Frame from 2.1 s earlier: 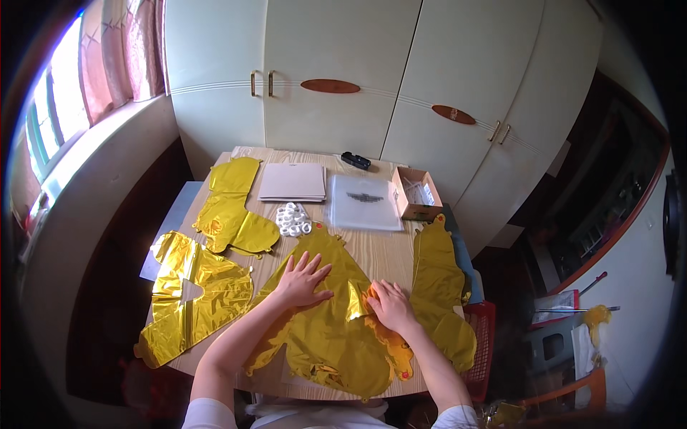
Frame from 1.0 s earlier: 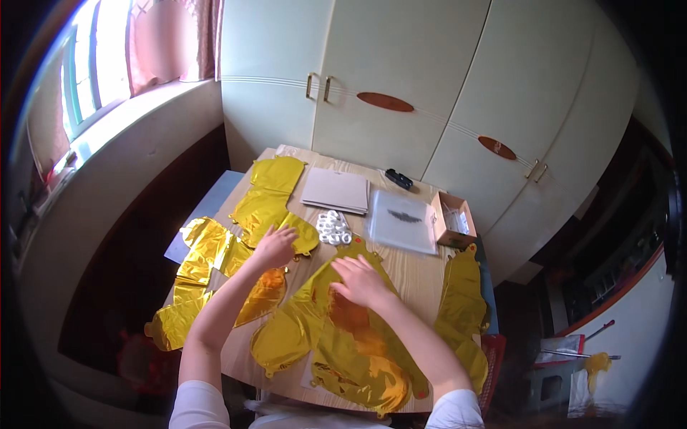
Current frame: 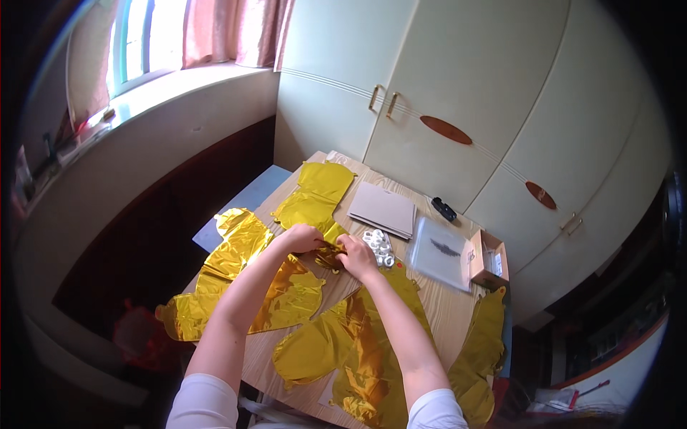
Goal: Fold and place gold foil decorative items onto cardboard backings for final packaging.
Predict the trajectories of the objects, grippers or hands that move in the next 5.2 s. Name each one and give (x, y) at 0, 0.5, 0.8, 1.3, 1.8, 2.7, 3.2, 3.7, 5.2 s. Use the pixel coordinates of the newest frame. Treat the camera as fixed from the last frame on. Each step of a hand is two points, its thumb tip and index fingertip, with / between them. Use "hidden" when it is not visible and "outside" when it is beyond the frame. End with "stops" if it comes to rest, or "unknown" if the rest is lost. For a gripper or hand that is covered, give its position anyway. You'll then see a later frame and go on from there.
large A-shaped gold foil balloon: (370, 332) (370, 332) (370, 332) (370, 332) (370, 332) (370, 332) (370, 332) (370, 332) (399, 338)
L-shaped gold foil balloon: (317, 209) (318, 206) (318, 208) (324, 211) (321, 209) (321, 199) (318, 197) (335, 309) (378, 354)
left hand: (319, 245)/(319, 244) (320, 240)/(318, 237) (321, 238)/(315, 235) (320, 229)/(314, 231) (320, 244)/(315, 237) (319, 184)/(318, 183) (322, 161)/(321, 160) (349, 372)/(352, 365) (373, 362)/(388, 334)
right hand: (337, 255)/(339, 245) (337, 256)/(337, 239) (339, 251)/(340, 228) (345, 243)/(339, 236) (341, 234)/(343, 236) (321, 263)/(323, 252) (319, 262)/(322, 251) (372, 311)/(345, 303) (410, 367)/(410, 357)

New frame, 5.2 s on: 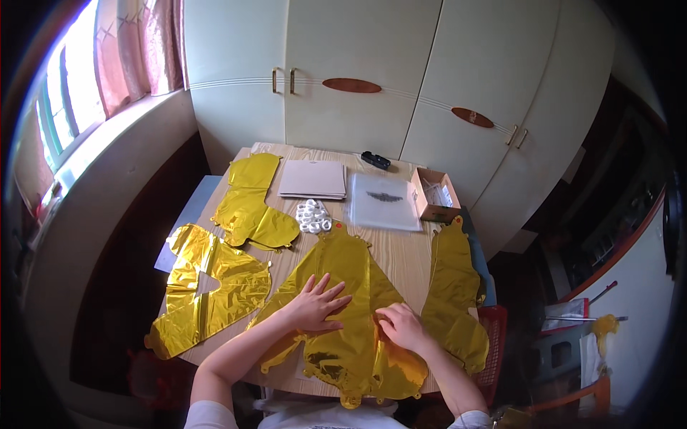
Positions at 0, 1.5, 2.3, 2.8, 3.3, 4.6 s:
large A-shaped gold foil balloon: (360, 295) (359, 300) (354, 296) (357, 296) (353, 295) (344, 291)
right hand: (379, 321)/(377, 310) (387, 319)/(384, 306) (375, 302)/(386, 280) (381, 304)/(386, 300) (379, 308)/(376, 296) (360, 319)/(362, 272)

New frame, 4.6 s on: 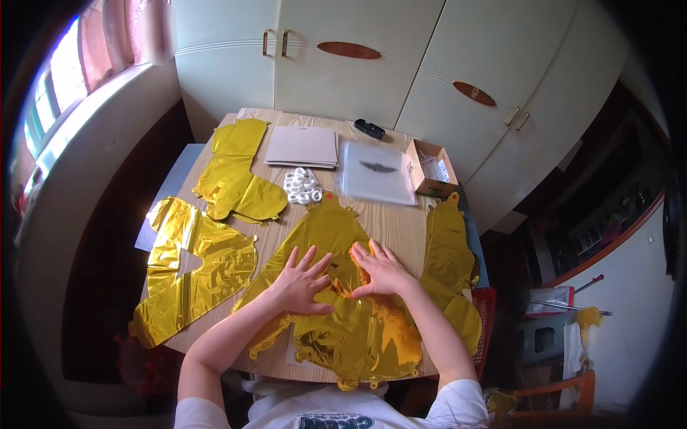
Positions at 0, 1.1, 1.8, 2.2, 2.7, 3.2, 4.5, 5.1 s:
large A-shaped gold foil balloon: (335, 268) (335, 270) (360, 281) stops
L-shaped gold foil balloon: (327, 295) (331, 297) (340, 308) (342, 307) (329, 299) stops
left hand: (332, 309)/(326, 279) (352, 298)/(362, 274) (350, 298)/(362, 276) (351, 298)/(363, 275) (354, 306)/(364, 275) (348, 320)/(364, 273) unknown
right hand: (352, 298)/(354, 247) (352, 305)/(355, 245) (409, 366)/(427, 362) (398, 371)/(408, 370) (317, 366)/(316, 359) (314, 371)/(309, 362) (348, 355)/(356, 330) (344, 358)/(351, 333)

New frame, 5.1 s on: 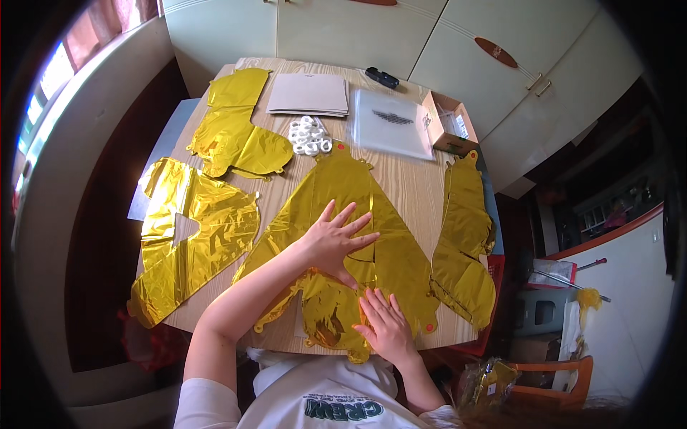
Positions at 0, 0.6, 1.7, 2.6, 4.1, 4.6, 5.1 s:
right hand: (355, 326)/(363, 300) (357, 327)/(361, 300) (363, 320)/(369, 286) (382, 322)/(409, 293) (380, 322)/(380, 308) (369, 329)/(372, 308) (369, 330)/(371, 307)

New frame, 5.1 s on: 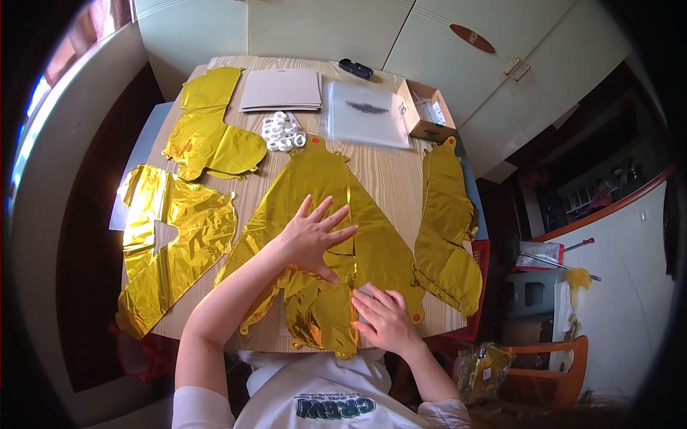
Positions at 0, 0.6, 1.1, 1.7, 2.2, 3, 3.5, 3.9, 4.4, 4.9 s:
large A-shaped gold foil balloon: (354, 238) (355, 239) (347, 239) (346, 238) (349, 238) (339, 236) stops
right hand: (355, 324)/(355, 301) (355, 328)/(354, 283) (353, 325)/(353, 278) (350, 336)/(355, 277) (350, 348)/(354, 286) (381, 256)/(403, 231) (385, 259)/(402, 239) (386, 258)/(397, 240) (393, 264)/(397, 267) (390, 297)/(403, 285)

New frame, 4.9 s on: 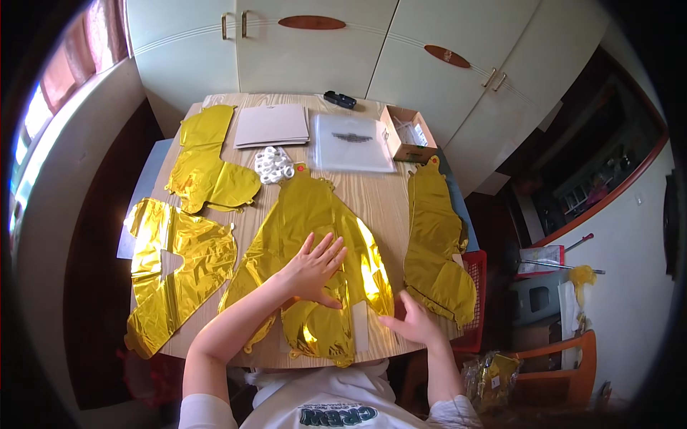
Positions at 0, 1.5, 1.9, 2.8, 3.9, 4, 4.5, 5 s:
large A-shaped gold foil balloon: (331, 255) (307, 262) (308, 263) (309, 262) (308, 264) (308, 264) (308, 264) (303, 258)
left hand: (338, 307)/(342, 247) (319, 262)/(311, 258) (317, 262)/(308, 260) (339, 217)/(330, 214) (333, 218)/(327, 215) (332, 218)/(326, 215) (331, 215)/(327, 211) (344, 300)/(349, 291)
right hand: (383, 312)/(395, 301) (362, 303)/(351, 293) (361, 304)/(352, 297) stops

